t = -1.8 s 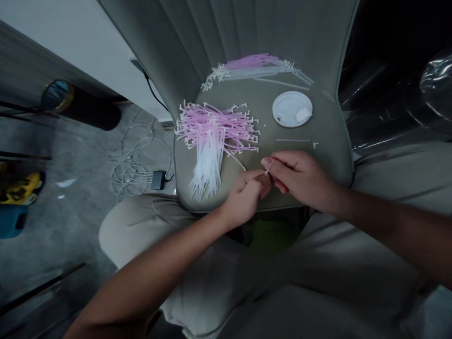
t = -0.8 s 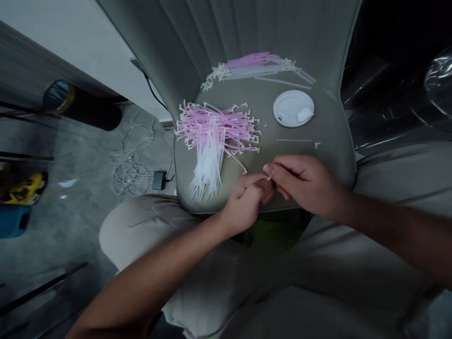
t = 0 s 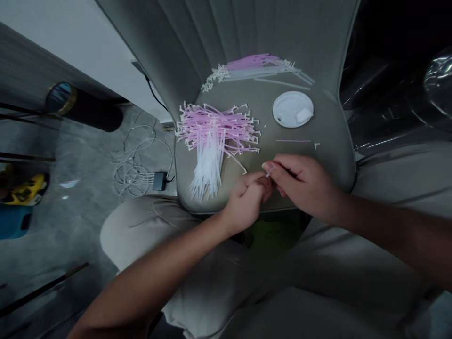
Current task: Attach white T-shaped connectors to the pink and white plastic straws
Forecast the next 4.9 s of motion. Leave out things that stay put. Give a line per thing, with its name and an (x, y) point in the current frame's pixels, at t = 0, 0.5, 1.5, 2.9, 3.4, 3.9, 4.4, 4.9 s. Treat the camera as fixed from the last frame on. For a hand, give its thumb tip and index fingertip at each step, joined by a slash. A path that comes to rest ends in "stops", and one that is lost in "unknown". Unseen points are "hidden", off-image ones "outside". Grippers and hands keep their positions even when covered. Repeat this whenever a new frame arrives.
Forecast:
white plastic straw: (269, 174) (270, 172) hidden (278, 174) (280, 168) (279, 170) (279, 170) (278, 166)
white T-shaped connector: (267, 176) (267, 174) hidden (274, 173) (275, 168) stops
left hand: (266, 183)/(255, 195) (269, 176)/(260, 193) (265, 186)/(260, 186) (279, 184)/(272, 179) (270, 177)/(271, 176) (272, 179)/(270, 179) (276, 178)/(269, 181) (272, 172)/(272, 166)
right hand: (263, 166)/(281, 187) (266, 167)/(286, 182) (266, 174)/(283, 189) (275, 160)/(289, 188) (276, 156)/(290, 182) (275, 160)/(293, 183) (274, 155)/(289, 182) (275, 149)/(285, 180)

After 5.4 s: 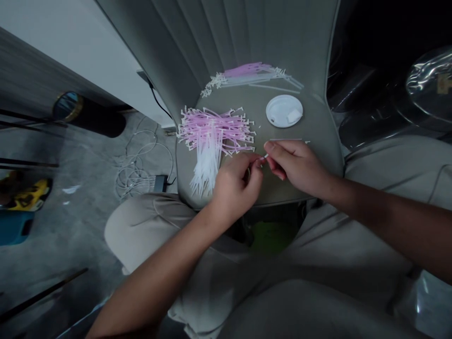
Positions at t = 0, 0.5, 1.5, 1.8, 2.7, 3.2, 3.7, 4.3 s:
left hand: (258, 164)/(265, 164) (257, 161)/(258, 176) stops
right hand: (263, 141)/(274, 169) (260, 145)/(270, 173) (261, 146)/(272, 174) (260, 145)/(270, 172) (257, 150)/(270, 172) stops

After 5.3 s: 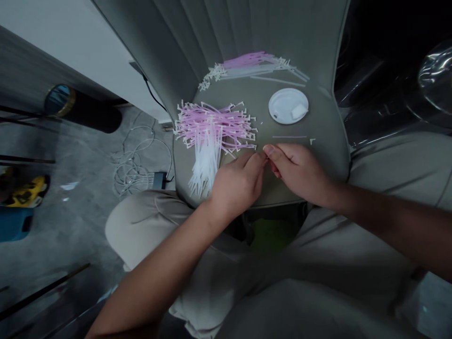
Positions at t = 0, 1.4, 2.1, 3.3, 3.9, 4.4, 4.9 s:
white plastic straw: hidden (267, 153) (288, 159) (292, 163) (301, 180) (289, 175) (295, 177)
white T-shaped connector: hidden hidden (249, 138) hidden (266, 162) (267, 165) (262, 157)
left hand: (262, 165)/(265, 162) (262, 159)/(262, 156) (251, 142)/(248, 141) (238, 135)/(241, 139) (261, 170)/(265, 162) (261, 173)/(263, 171) (261, 161)/(262, 177)
right hand: (264, 145)/(275, 170) (265, 145)/(272, 169) (271, 133)/(269, 157) (266, 144)/(268, 162) (266, 156)/(271, 173) (265, 160)/(271, 177) (268, 150)/(274, 173)

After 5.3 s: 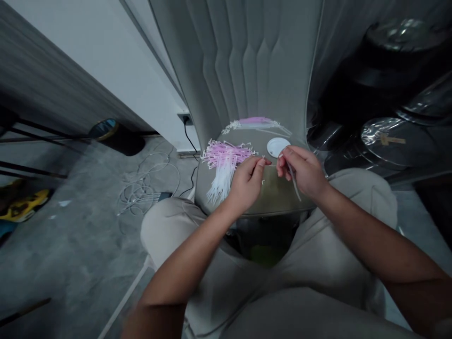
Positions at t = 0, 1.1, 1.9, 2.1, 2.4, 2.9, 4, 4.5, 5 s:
white plastic straw: (292, 176) (288, 192) (292, 197) (297, 201) (283, 183) (279, 181) (278, 179) stops
white T-shaped connector: (266, 160) (274, 188) (273, 181) (270, 182) (272, 184) (270, 185) (272, 180) stops
left hand: (265, 161)/(269, 169) (273, 193)/(273, 213) (268, 185)/(275, 199) (267, 183)/(272, 200) (268, 186)/(271, 206) (269, 187)/(272, 207) (269, 183)/(269, 200) (269, 181)/(272, 202) (270, 178)/(270, 201)
right hand: (282, 147)/(280, 166) (286, 170)/(292, 206) (290, 167)/(295, 205) (293, 166)/(296, 205) (287, 171)/(289, 206) (284, 168)/(288, 203) (281, 167)/(293, 199) (283, 164)/(288, 197) (285, 163)/(288, 199)

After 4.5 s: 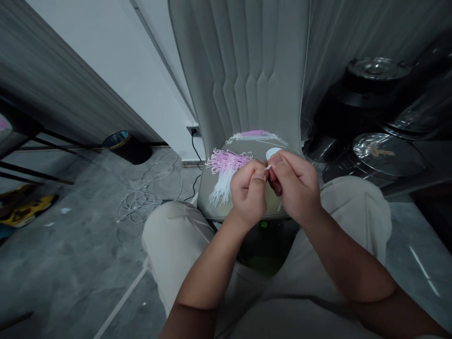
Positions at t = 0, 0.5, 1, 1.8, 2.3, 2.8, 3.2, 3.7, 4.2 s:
white plastic straw: (271, 167) (271, 165) (271, 164) (270, 164) (272, 167) (271, 166) (273, 161) (281, 173) (288, 185)
left hand: (263, 169)/(266, 188) (264, 167)/(265, 188) (264, 165)/(265, 185) (265, 165)/(267, 184) (265, 167)/(268, 186) (264, 165)/(265, 186) (270, 165)/(268, 170) (277, 165)/(276, 163) (260, 160)/(266, 167)
right hand: (273, 155)/(278, 183) (274, 153)/(278, 184) (274, 153)/(283, 182) (275, 157)/(281, 183) (275, 157)/(286, 183) (275, 158)/(282, 185) (278, 151)/(283, 180) (280, 149)/(285, 179) (287, 143)/(282, 172)

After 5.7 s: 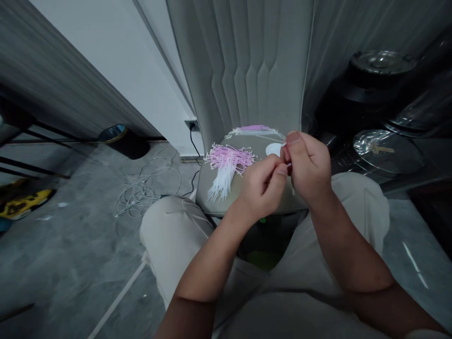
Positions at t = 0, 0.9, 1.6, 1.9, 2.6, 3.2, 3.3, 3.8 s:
white plastic straw: (292, 179) (278, 155) (275, 153) (275, 153) (276, 156) stops
white T-shaped connector: (288, 165) (268, 156) (270, 156) (270, 157) (270, 159) stops
left hand: (285, 167)/(280, 182) (262, 151)/(260, 179) (264, 153)/(262, 178) (265, 153)/(262, 178) (264, 154)/(262, 179) (266, 159)/(261, 183) stops
right hand: (291, 130)/(291, 161) (286, 139)/(281, 173) (280, 139)/(281, 172) (279, 139)/(282, 171) (283, 143)/(283, 176) stops

